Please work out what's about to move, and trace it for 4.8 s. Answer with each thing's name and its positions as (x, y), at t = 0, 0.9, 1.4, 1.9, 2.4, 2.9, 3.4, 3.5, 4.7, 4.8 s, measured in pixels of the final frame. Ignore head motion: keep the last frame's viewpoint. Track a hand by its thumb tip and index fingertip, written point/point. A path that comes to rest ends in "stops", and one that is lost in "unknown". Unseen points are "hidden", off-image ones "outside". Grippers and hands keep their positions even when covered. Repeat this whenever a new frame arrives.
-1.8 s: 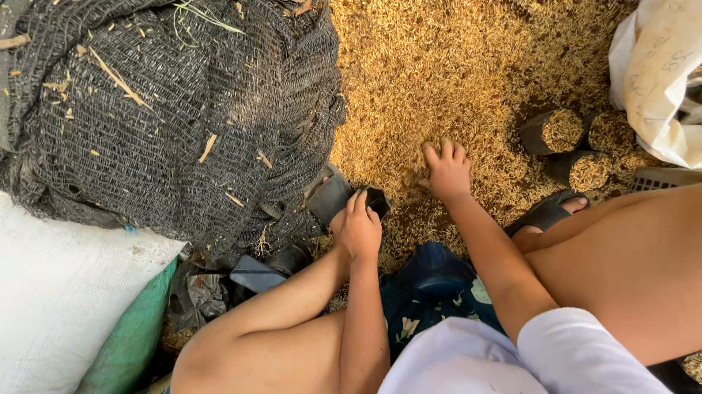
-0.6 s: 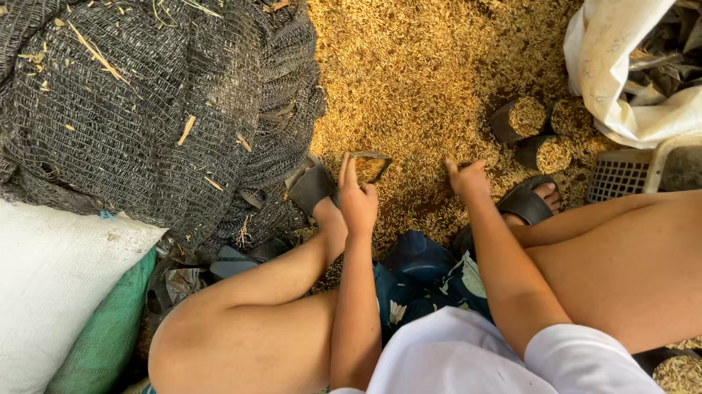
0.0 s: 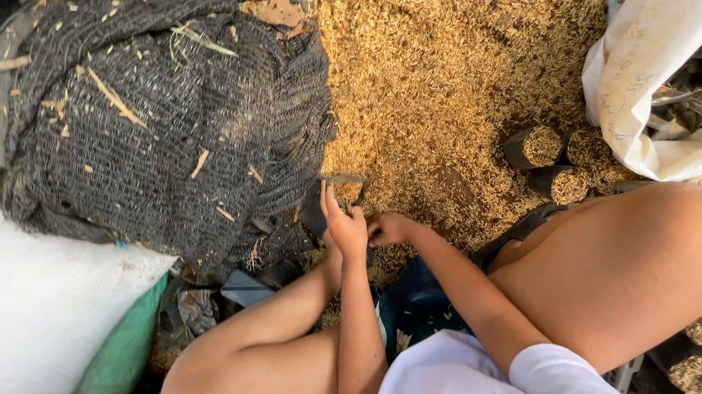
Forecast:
small black plastic planting bag: (347, 193) (394, 199) (418, 201) (415, 197) (413, 201) (407, 194) (409, 205) stops
left hand: (352, 207)/(327, 185) (388, 215)/(379, 181) (410, 212)/(403, 187) (406, 209)/(398, 186) (405, 206)/(397, 183) (401, 209)/(395, 182) (408, 201)/(393, 181) (408, 200)/(394, 183) (402, 202)/(390, 184) (403, 198)/(393, 179)
right hand: (372, 248)/(364, 240) (413, 192)/(400, 169) (425, 199)/(424, 178) (406, 189)/(411, 177) (409, 206)/(413, 183) (406, 204)/(404, 198) (422, 222)/(453, 194) (422, 223)/(446, 192) (451, 214)/(477, 213) (443, 204)/(465, 205)

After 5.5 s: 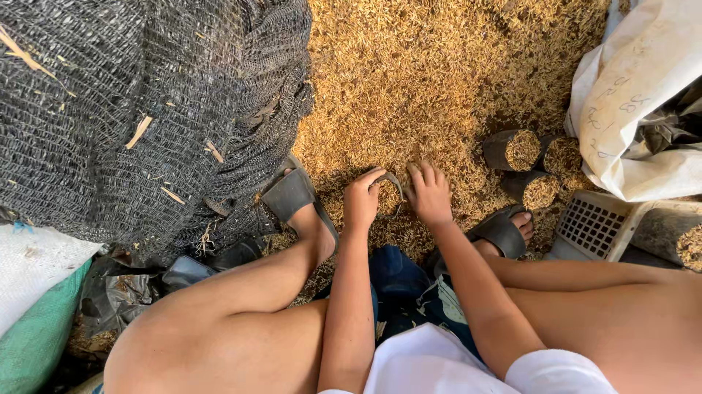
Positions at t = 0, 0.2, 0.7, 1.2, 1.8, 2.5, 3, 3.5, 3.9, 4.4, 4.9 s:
left hand: (377, 186)/(383, 169) (376, 182)/(376, 165) (369, 195)/(372, 170) (368, 186)/(367, 174) (365, 174)/(362, 165) (371, 183)/(367, 187) (379, 167)/(380, 183) (365, 175)/(379, 167) (430, 216)/(432, 209) (435, 219)/(435, 211) (418, 212)/(415, 205)
right hand: (406, 190)/(410, 165) (415, 191)/(417, 174) (381, 178)/(376, 186) (407, 192)/(410, 186) (420, 193)/(427, 174) (372, 229)/(377, 185) (373, 208)/(374, 175) (417, 189)/(400, 194) (445, 192)/(431, 205) (444, 200)/(432, 216) (427, 208)/(417, 222)

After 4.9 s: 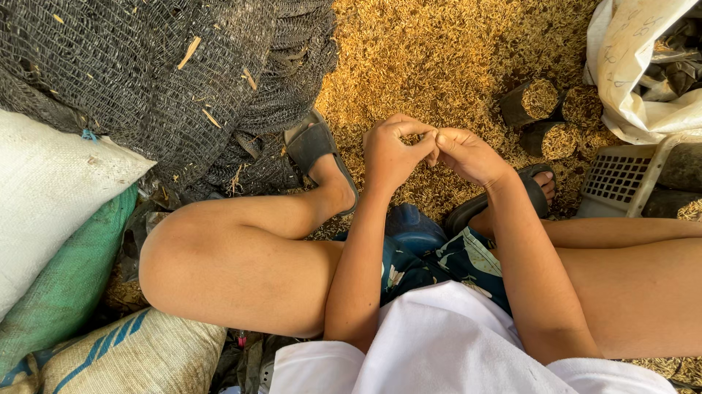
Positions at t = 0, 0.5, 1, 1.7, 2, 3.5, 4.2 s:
small black plastic planting bag: (408, 142) (398, 143) (404, 142) (399, 141) (401, 139) (407, 139) (393, 150)
left hand: (431, 135)/(429, 130) (380, 134)/(373, 133) (390, 137)/(373, 140) (381, 145)/(366, 141) (384, 148)/(370, 144) (382, 148)/(356, 138) (382, 97)/(353, 84)
right hand: (441, 135)/(432, 153) (424, 142)/(428, 139) (418, 149)/(422, 141) (415, 143)/(419, 140) (406, 140)/(410, 136) (423, 124)/(435, 125) (474, 124)/(483, 128)

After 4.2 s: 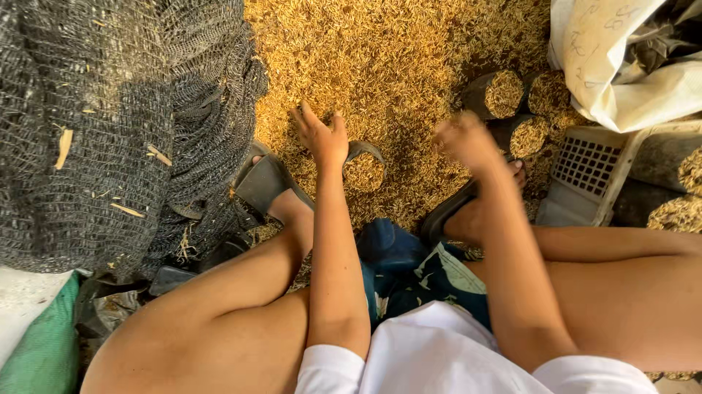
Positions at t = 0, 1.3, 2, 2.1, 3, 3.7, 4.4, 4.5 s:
small black plastic planting bag: (364, 169) (379, 176) (374, 173) (376, 172) (376, 162) (374, 172) (362, 181) (355, 177)
left hand: (341, 110)/(305, 99) (370, 171)/(364, 160) (356, 172)/(359, 160) (353, 172)/(357, 156) (353, 166)/(343, 162) (367, 156)/(357, 166) (340, 166)/(343, 182) (333, 167)/(338, 183)
right hand: (450, 129)/(460, 130) (384, 180)/(379, 156) (378, 163)/(372, 150) (385, 161)/(366, 144) (408, 153)/(383, 133) (382, 209)/(376, 165) (394, 200)/(367, 169) (394, 198)/(367, 167)

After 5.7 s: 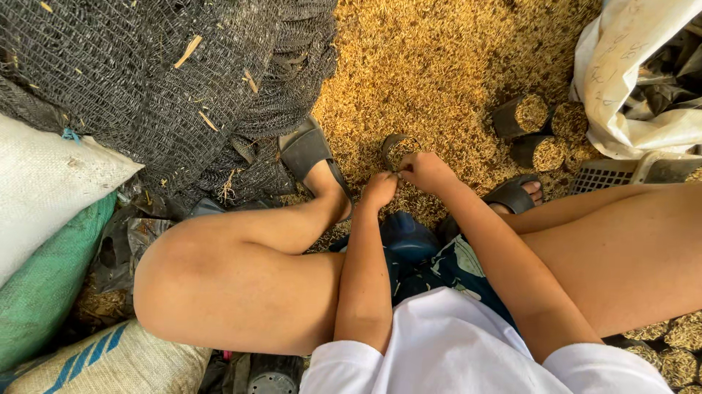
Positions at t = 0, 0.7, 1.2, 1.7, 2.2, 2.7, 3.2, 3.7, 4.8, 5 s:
small black plastic planting bag: (399, 153) (399, 151) (417, 165) (415, 166) (423, 162) (412, 166) (418, 170) (419, 172) (410, 167) (410, 171)
left hand: (395, 175)/(398, 189) (377, 135)/(371, 140) (420, 146)/(419, 138) (412, 148)/(413, 141) (416, 144)/(419, 142) (403, 154)/(395, 142) (397, 158)/(395, 154) (393, 160)/(391, 155) (381, 166)/(379, 161) (375, 167)/(361, 153)
right hand: (404, 176)/(402, 171) (396, 164)/(405, 158) (418, 180)/(428, 175) (407, 200)/(419, 157) (406, 200)/(417, 155) (428, 172)/(421, 147) (434, 161)/(432, 153) (435, 164)/(427, 151) (524, 221)/(519, 171) (494, 135)/(503, 115)

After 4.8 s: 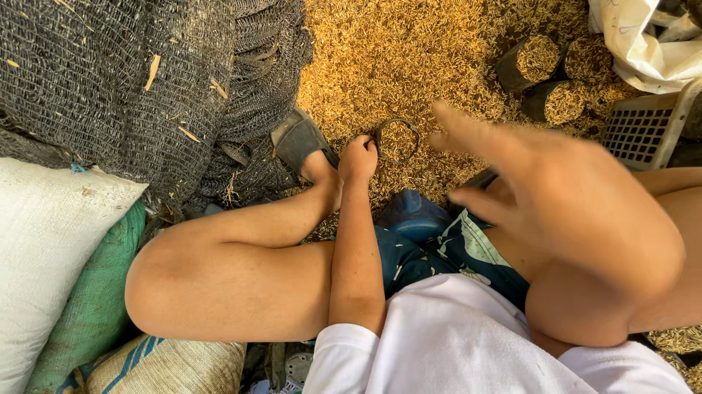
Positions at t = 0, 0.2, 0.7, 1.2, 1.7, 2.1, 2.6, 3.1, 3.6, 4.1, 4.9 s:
left hand: (370, 144)/(368, 139) (366, 146)/(350, 135) (366, 124)/(345, 124) (373, 83)/(387, 93) (357, 85)/(377, 95) (379, 91)/(398, 111) (389, 98)/(410, 119) (391, 103)/(413, 124) (372, 102)/(409, 83) (368, 101)/(359, 87) (391, 96)/(379, 66)
right hand: (472, 177)/(458, 126) (463, 90)/(470, 66) (443, 108)/(448, 105) (397, 100)/(387, 87) (426, 63)/(416, 57) (436, 95)/(422, 98) (444, 98)/(432, 101) (445, 99)/(432, 102) (453, 102)/(442, 105) (433, 139)/(444, 140) (429, 86)/(430, 80)

